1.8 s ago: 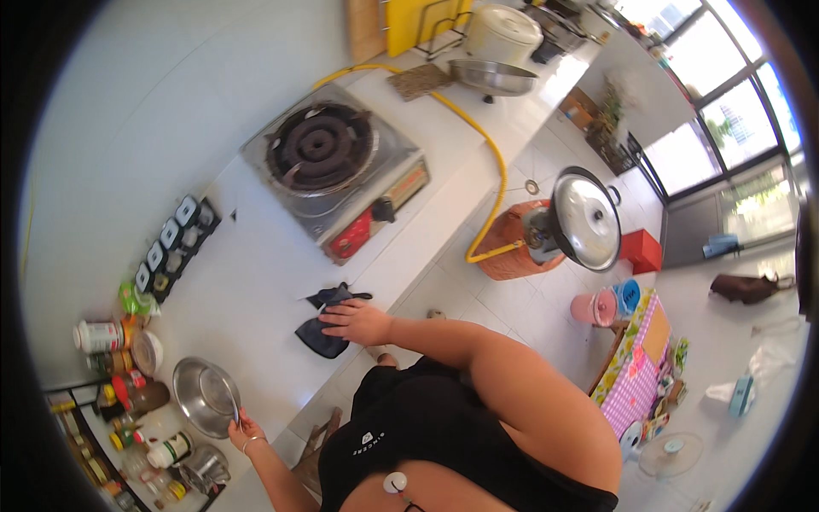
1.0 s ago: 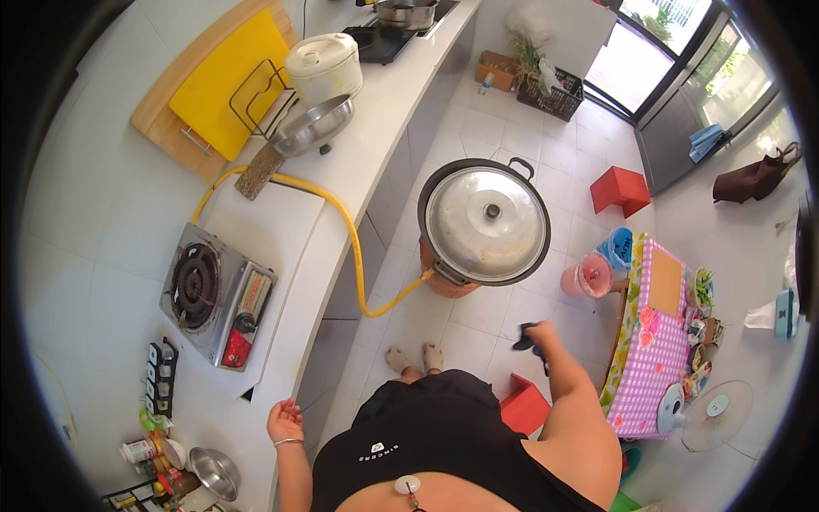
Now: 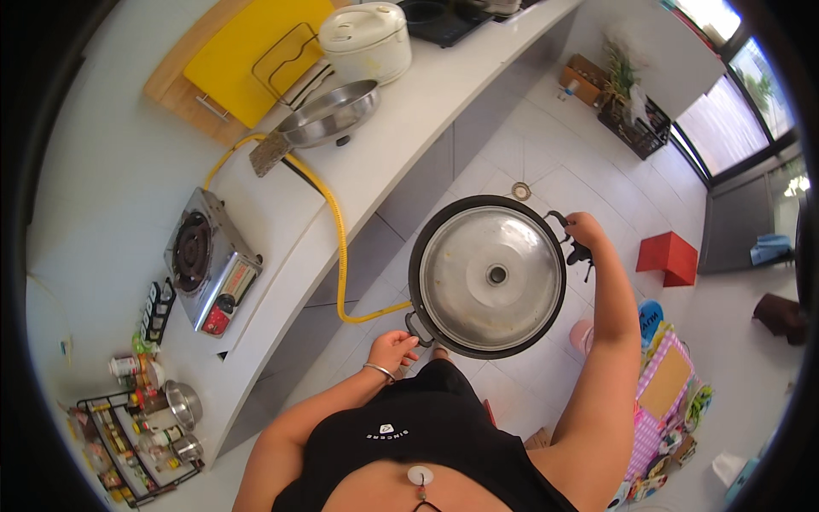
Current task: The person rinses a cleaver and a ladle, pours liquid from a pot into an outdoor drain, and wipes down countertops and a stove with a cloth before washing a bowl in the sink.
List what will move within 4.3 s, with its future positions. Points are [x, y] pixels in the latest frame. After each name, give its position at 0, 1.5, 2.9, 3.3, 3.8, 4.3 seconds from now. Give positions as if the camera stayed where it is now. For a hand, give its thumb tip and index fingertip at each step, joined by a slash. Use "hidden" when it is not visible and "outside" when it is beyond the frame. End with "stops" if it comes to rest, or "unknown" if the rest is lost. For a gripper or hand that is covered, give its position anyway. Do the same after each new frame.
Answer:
dark cleaning cloth: [580, 253] [203, 179] [524, 358] [532, 427] [577, 384] [606, 415]
shiny steel mixing bowl: [182, 404] [182, 404] [189, 406] [206, 393] [403, 291] [508, 235]
black wok with metal lid: [488, 275] [160, 246] stops
left hand: [416, 339]/[417, 340] [128, 281]/[131, 284] [201, 415]/[205, 406] [223, 403]/[227, 393] [387, 331]/[393, 329] [491, 266]/[499, 266]
right hand: [568, 232]/[566, 226] [199, 149]/[205, 148] [541, 343]/[537, 344] [549, 418]/[546, 419] [590, 371]/[587, 370] [618, 412]/[615, 414]

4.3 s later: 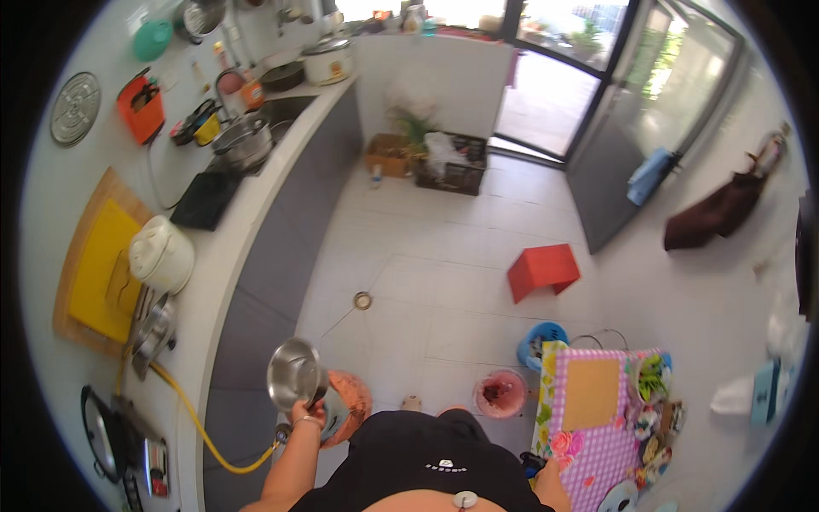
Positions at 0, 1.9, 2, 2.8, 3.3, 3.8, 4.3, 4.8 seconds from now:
dark cleaning cloth: [531, 463] [371, 117] [370, 113] [328, 81] stops
shiny steel mixing bowl: [296, 375] [218, 198] [218, 199] [204, 203] stops
steel wool scourer: hidden [197, 116] [197, 116] [197, 116] [196, 120] [191, 91] [297, 111] [300, 152]
left hand: [305, 400]/[313, 397] [232, 223]/[237, 220] [232, 224]/[236, 220] [228, 173]/[229, 179] [194, 120]/[191, 124] [197, 93]/[191, 94] [301, 107]/[294, 108] [305, 144]/[305, 148]
right hand: [547, 453]/[546, 455] [367, 105]/[365, 108] [365, 101]/[363, 104] [312, 97]/[307, 97] [306, 98]/[305, 99] [308, 96]/[307, 97] [294, 114]/[291, 120] [298, 151]/[297, 152]

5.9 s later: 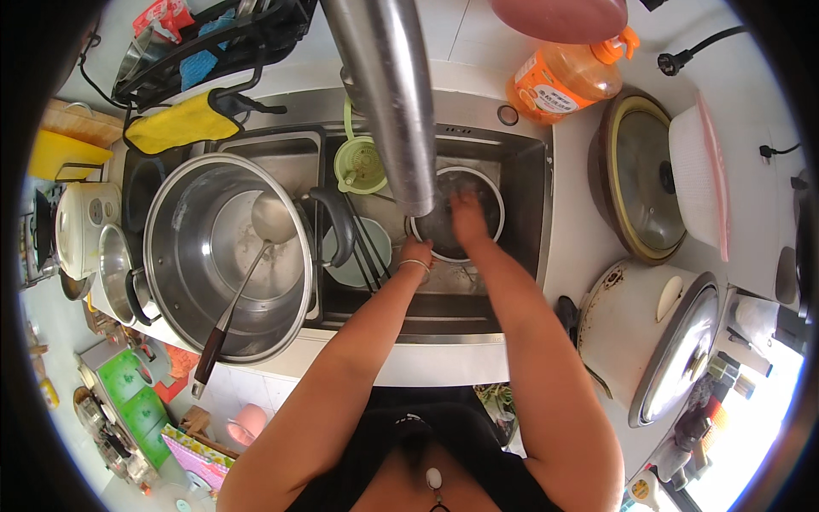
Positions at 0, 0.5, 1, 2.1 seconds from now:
steel wool scourer: [463, 192] [467, 196] [451, 262] [426, 245]
small round metal pan: [457, 214] [457, 222] [444, 238] [444, 225]
left hand: [429, 241]/[426, 242] [436, 249]/[435, 250] [418, 244]/[414, 242] [420, 216]/[420, 223]
right hand: [455, 211]/[449, 198] [458, 213]/[455, 206] [448, 273]/[444, 262] [426, 255]/[427, 241]

